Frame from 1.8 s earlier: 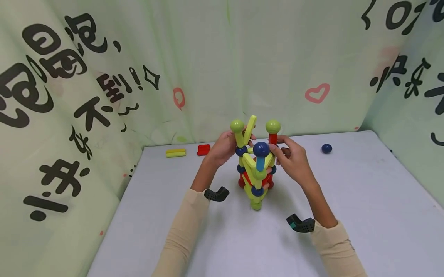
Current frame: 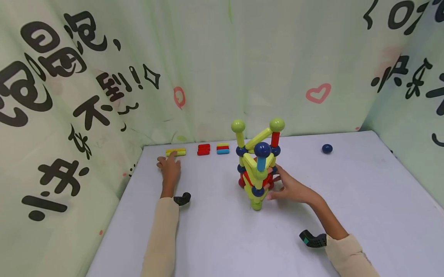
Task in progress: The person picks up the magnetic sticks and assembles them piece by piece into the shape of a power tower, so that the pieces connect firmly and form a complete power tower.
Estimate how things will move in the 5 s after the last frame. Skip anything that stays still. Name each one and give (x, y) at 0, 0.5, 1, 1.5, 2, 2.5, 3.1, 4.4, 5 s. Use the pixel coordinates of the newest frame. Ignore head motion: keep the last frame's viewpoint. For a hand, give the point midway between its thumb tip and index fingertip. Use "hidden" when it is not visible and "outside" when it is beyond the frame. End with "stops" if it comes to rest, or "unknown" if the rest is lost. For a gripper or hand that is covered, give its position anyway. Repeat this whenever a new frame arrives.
magnetic stick and ball tower: (257, 172) (258, 171) (246, 171) (244, 175) (244, 174) (244, 174) (244, 174) (244, 175) (232, 173)
long lime green stick: (258, 138) (258, 138) (241, 145) (229, 145) (229, 145) (229, 145) (229, 145) (231, 146) (224, 148)
long lime green stick: (178, 154) (178, 154) (188, 149) (225, 122) (238, 130) (248, 139) (248, 145) (249, 147) (241, 151)
long yellow stick: (176, 150) (176, 150) (176, 150) (176, 150) (176, 150) (176, 150) (176, 150) (179, 151) (186, 155)
left hand: (185, 155) (183, 155) (196, 150) (234, 132) (243, 137) (247, 141) (248, 145) (185, 153) (191, 152)
right hand: (272, 177) (263, 185) (256, 188) (256, 190) (260, 185) (265, 153) (265, 152) (253, 195) (244, 198)

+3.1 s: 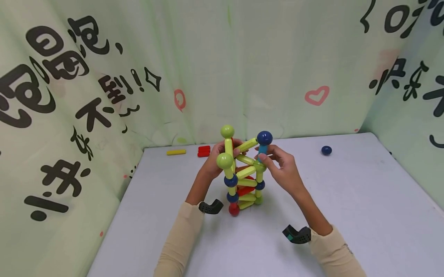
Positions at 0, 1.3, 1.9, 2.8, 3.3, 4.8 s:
magnetic stick and ball tower: (243, 175) (243, 176) (232, 175) stops
long lime green stick: (247, 145) (248, 148) (240, 152) stops
long yellow stick: (176, 152) (180, 153) (186, 156) (223, 166) (224, 166) (234, 166)
left hand: (247, 146) (185, 155) (191, 153) (230, 165) (219, 164) (207, 150)
right hand: (264, 153) (253, 197) (244, 200) (242, 199) (249, 189) (253, 184)

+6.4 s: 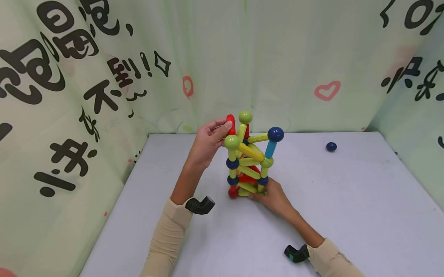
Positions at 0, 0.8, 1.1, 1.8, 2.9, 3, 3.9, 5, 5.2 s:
magnetic stick and ball tower: (249, 163) (261, 155) stops
long lime green stick: (258, 138) (274, 131) (273, 131) (273, 131) (273, 131) (273, 131) hidden hidden hidden
long yellow stick: (251, 152) (265, 143) stops
short red stick: (231, 125) (255, 119) stops
short light blue stick: hidden (232, 144) (232, 144) (227, 144) (234, 115) (238, 116) (268, 130) stops
left hand: (235, 124) (256, 118) (257, 118) (232, 142) (243, 115) (245, 115) (272, 131) (231, 144) (233, 144)
right hand: (257, 185) (267, 179) (267, 179) (268, 179) (268, 178) (268, 178) (283, 140) (268, 180) (269, 181)

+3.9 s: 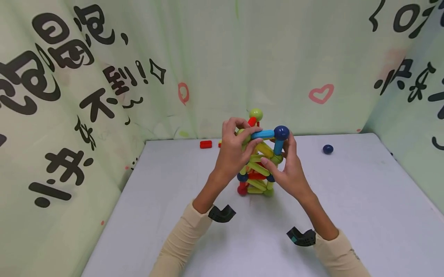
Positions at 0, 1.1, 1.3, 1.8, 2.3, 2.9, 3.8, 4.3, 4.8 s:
long yellow stick: (265, 150) (265, 150) (262, 147) (277, 148) hidden hidden hidden hidden hidden
short red stick: (252, 122) (252, 122) (250, 125) (256, 135) stops
short light blue stick: (263, 135) (263, 135) (263, 135) (277, 134) stops
short red stick: (226, 145) (226, 145) (226, 145) (226, 149) (238, 109) (255, 108) (266, 124) stops
left hand: (266, 135) (228, 149) (230, 148) (231, 149) (244, 112) (259, 109) (260, 115) (217, 141) (213, 149)
right hand: (278, 144) (266, 184) (266, 185) (272, 179) (273, 182) (274, 180) (289, 130) (291, 154) (271, 181)

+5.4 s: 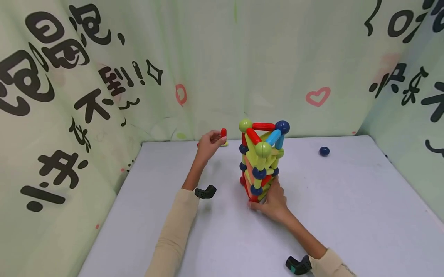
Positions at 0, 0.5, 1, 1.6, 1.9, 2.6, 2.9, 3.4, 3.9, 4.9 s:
short light blue stick: (273, 138) (273, 138) (273, 138) (273, 138) (273, 138) (273, 133) (269, 126) stops
short red stick: (264, 126) (264, 126) (264, 126) (264, 126) (264, 126) (255, 128) (251, 126) stops
short red stick: (223, 135) (241, 112) (245, 110) (244, 111) (244, 111) (240, 122) stops
short red stick: (203, 144) (203, 144) (203, 144) (203, 144) (205, 145) (217, 132) (241, 104) (259, 102) stops
left hand: (230, 136) (246, 113) (250, 112) (212, 144) (210, 146) (226, 133) (247, 107) (262, 103) (265, 105) (231, 145)

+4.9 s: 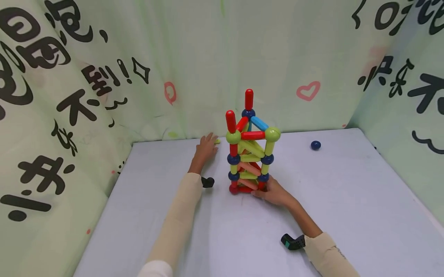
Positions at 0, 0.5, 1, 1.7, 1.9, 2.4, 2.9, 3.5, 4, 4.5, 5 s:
magnetic stick and ball tower: (250, 158) (249, 160) (241, 161) (252, 165) (239, 163) stops
short red stick: (253, 135) (253, 135) (245, 137) (242, 137) stops
short light blue stick: (259, 123) (259, 123) (256, 126) (254, 127) stops
short red stick: (231, 122) (231, 122) (223, 118) (219, 118) (218, 118) (218, 118) (219, 118) (219, 117) (219, 117) (227, 116) (230, 116)
short red stick: (249, 99) (249, 99) (250, 101) (250, 103) (251, 103) (251, 103) (251, 103) (251, 103) (251, 104) (249, 105) (245, 113)
short lime green stick: (216, 141) (211, 146) (191, 123) (260, 127) stops
dark blue magnetic ball: (316, 145) (316, 145) (316, 145) (316, 145) (316, 145) (316, 145) (310, 140) (271, 84) (252, 86) (247, 89) (240, 102)
left hand: (224, 142) (217, 146) (203, 123) (266, 128) (261, 128) (217, 119) (228, 123) (228, 124) (226, 121) (232, 118) (235, 119)
right hand: (255, 176) (255, 177) (249, 178) (250, 185) (253, 184) (312, 137) (308, 137) (276, 84) (257, 89) (254, 104) (260, 108)

